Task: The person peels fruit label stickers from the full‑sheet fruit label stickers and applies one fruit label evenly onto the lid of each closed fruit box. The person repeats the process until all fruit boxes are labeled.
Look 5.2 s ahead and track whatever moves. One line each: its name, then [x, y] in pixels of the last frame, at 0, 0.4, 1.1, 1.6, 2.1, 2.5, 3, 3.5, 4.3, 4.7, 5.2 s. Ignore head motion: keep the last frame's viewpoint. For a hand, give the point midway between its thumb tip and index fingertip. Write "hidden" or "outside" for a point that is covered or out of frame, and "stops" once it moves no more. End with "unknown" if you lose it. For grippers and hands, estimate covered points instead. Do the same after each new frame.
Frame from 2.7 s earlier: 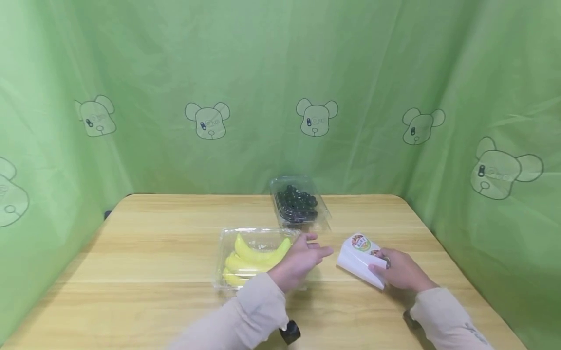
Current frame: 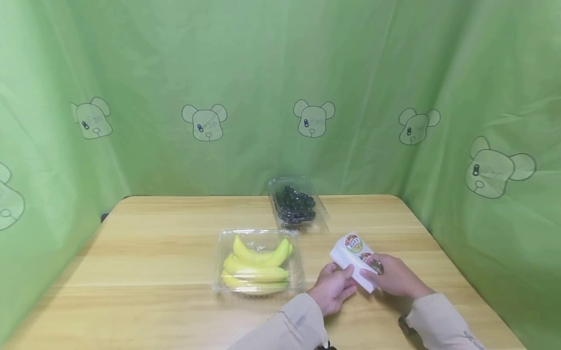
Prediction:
white label backing sheet: [354, 262] [352, 261] [345, 267] stops

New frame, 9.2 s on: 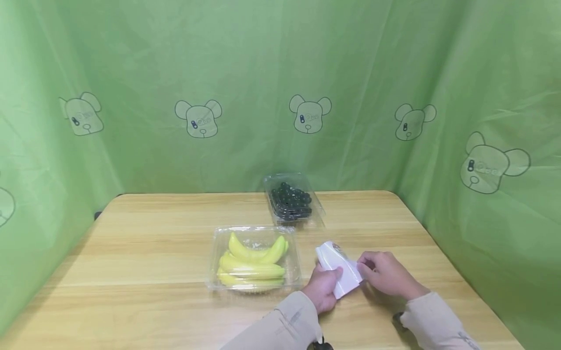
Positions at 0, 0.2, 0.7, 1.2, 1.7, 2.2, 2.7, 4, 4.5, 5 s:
round fruit label sticker: [357, 266] [357, 266] [359, 266] [362, 263] [365, 262] [367, 260] [367, 258] [370, 254] [373, 252] [376, 253]
right hand: [369, 267] [370, 266] [372, 264] [377, 261] [381, 259] [384, 257] [385, 255] [390, 250] [394, 248] [397, 247]

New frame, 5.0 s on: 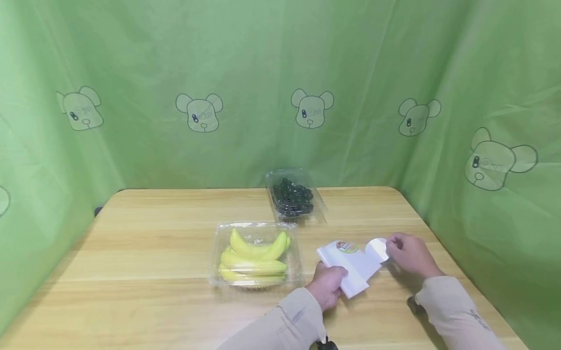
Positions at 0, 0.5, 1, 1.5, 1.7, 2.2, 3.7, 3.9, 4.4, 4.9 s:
white label backing sheet: [349, 266] [348, 266] [349, 266] [347, 263] [348, 260] [346, 255] stops
round fruit label sticker: [378, 250] [382, 248] [381, 248] [378, 244] [378, 242] [375, 238] [371, 235] [373, 233] [373, 230] [376, 243]
left hand: [355, 267] [354, 266] [356, 265] [358, 259] [359, 260] [357, 258] [348, 246] [349, 242] [357, 236] [368, 242]
right hand: [400, 244] [404, 241] [404, 240] [401, 236] [399, 235] [397, 235] [391, 230] [395, 230] [396, 224] [387, 224]

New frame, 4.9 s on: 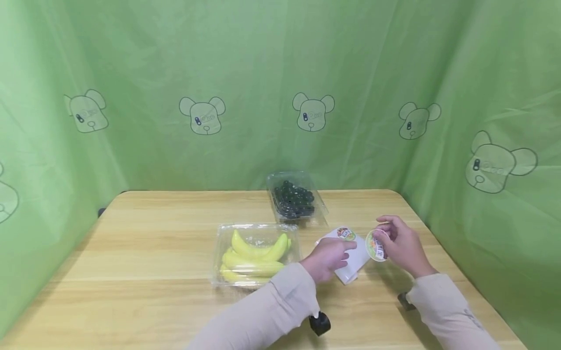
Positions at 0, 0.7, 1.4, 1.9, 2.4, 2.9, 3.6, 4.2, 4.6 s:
round fruit label sticker: [377, 245] [371, 249] [362, 234] [362, 237] [355, 238] [343, 232] [333, 233] [320, 232] [309, 231]
left hand: [369, 244] [374, 240] [366, 229] [365, 232] [360, 235] [350, 231] [339, 229] [326, 229] [314, 228]
right hand: [388, 226] [379, 227] [384, 230] [383, 232] [374, 229] [365, 226] [357, 231] [344, 229] [332, 229]

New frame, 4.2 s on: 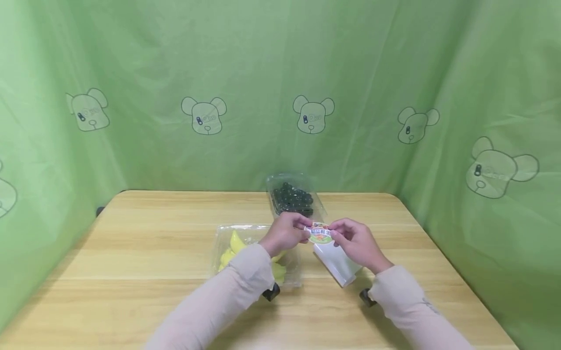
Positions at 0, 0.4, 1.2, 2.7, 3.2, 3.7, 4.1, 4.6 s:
round fruit label sticker: [319, 233] [307, 233] [291, 232] [267, 235] [267, 236] stops
left hand: [325, 231] [313, 230] [295, 230] [272, 235] [272, 237] stops
right hand: [342, 231] [331, 230] [313, 230] [290, 234] stops

